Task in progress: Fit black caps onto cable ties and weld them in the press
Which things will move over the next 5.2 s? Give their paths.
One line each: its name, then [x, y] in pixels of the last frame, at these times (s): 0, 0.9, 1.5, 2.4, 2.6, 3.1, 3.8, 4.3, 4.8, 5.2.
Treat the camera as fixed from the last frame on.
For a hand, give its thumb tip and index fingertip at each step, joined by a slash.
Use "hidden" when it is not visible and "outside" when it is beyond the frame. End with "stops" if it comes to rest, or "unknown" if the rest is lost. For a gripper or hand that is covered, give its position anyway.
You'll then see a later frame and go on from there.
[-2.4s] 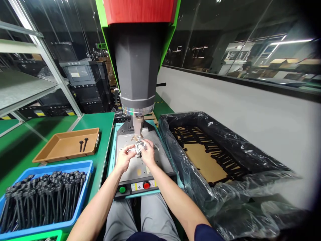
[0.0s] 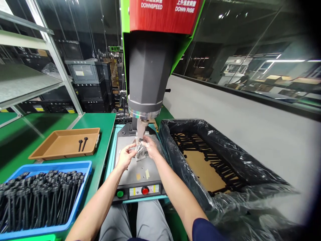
left hand: [138, 151]/[136, 144] [138, 151]/[135, 144] [131, 154]/[129, 148] [119, 191]/[112, 181] [119, 191]/[112, 181] [119, 191]/[112, 181] [118, 195]/[112, 183] [116, 183]/[113, 175] [134, 148]/[131, 140] [136, 146]/[134, 146]
right hand: [142, 142]/[142, 137] [150, 157]/[147, 153] [161, 169]/[158, 167] [169, 186]/[173, 175] [169, 185]/[174, 175] [169, 186]/[174, 175] [168, 187]/[174, 176] [168, 187]/[174, 176] [171, 185]/[173, 178] [143, 163]/[139, 158]

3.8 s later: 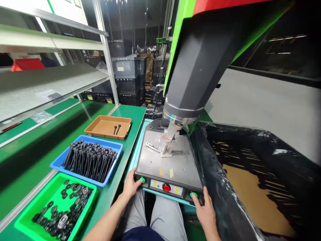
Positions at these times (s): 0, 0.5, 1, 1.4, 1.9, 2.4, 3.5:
black cable tie with round head: [170, 140] [170, 140] [170, 140] [170, 140] [172, 139] [168, 157] [156, 177]
left hand: [141, 179]/[137, 168] [141, 168]/[139, 161] [163, 142]/[161, 134] [166, 141]/[164, 140] [165, 139]/[163, 137] [160, 143]/[159, 140] [157, 185]/[156, 184]
right hand: [194, 194]/[204, 186] [194, 193]/[204, 186] [199, 193]/[203, 187] [170, 159]/[167, 153] [169, 138]/[169, 137] [172, 151]/[174, 149] [153, 175]/[159, 170]

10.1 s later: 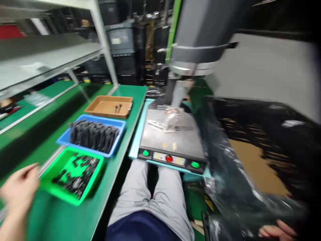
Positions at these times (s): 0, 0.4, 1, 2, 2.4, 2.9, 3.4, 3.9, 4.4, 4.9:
black cable tie with round head: hidden [172, 198] [151, 182] [147, 178] [147, 179] [159, 168] [177, 155] [179, 134] [178, 125] [172, 114]
small black cap: hidden hidden [96, 174] [144, 173] [145, 174] [159, 163] [176, 142] [179, 123] [179, 116] [174, 108]

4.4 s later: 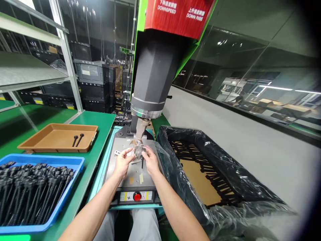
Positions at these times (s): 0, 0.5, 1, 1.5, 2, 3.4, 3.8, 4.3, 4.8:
black cable tie with round head: [143, 157] [137, 147] stops
small black cap: [143, 149] [139, 141] [138, 141] [138, 142] [139, 141] [139, 141] [139, 141] [139, 141] hidden
left hand: [135, 154]/[132, 149] [135, 153]/[133, 147] [135, 153]/[133, 147] [135, 153]/[133, 148] [136, 154]/[133, 149] [135, 156]/[135, 152] [122, 170]/[121, 172] [111, 191]/[107, 177] [108, 192]/[107, 179]
right hand: [143, 153]/[143, 148] [138, 143]/[138, 139] [138, 142]/[138, 140] [144, 143]/[142, 143] [147, 147]/[146, 147] [160, 154]/[155, 155] [164, 171]/[161, 173] [163, 192]/[168, 182] [164, 194]/[169, 182]

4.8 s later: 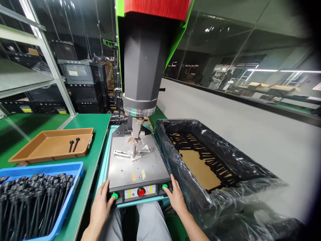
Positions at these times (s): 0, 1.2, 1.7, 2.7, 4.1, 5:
black cable tie with round head: [135, 143] [135, 143] [135, 143] [134, 143] [127, 203] hidden
small black cap: hidden hidden hidden [136, 138] [128, 186] hidden
clear plastic film: [138, 146] [138, 146] [139, 147] [132, 147] [135, 153] [135, 153]
left hand: [112, 193]/[109, 180] [125, 171]/[125, 165] [135, 154]/[133, 151] [130, 150]/[128, 146] [131, 199]/[134, 200] outside
right hand: [167, 186]/[171, 174] [166, 187]/[172, 175] [157, 187]/[158, 177] [136, 139]/[136, 137] [127, 195]/[126, 196] [126, 212]/[125, 205]

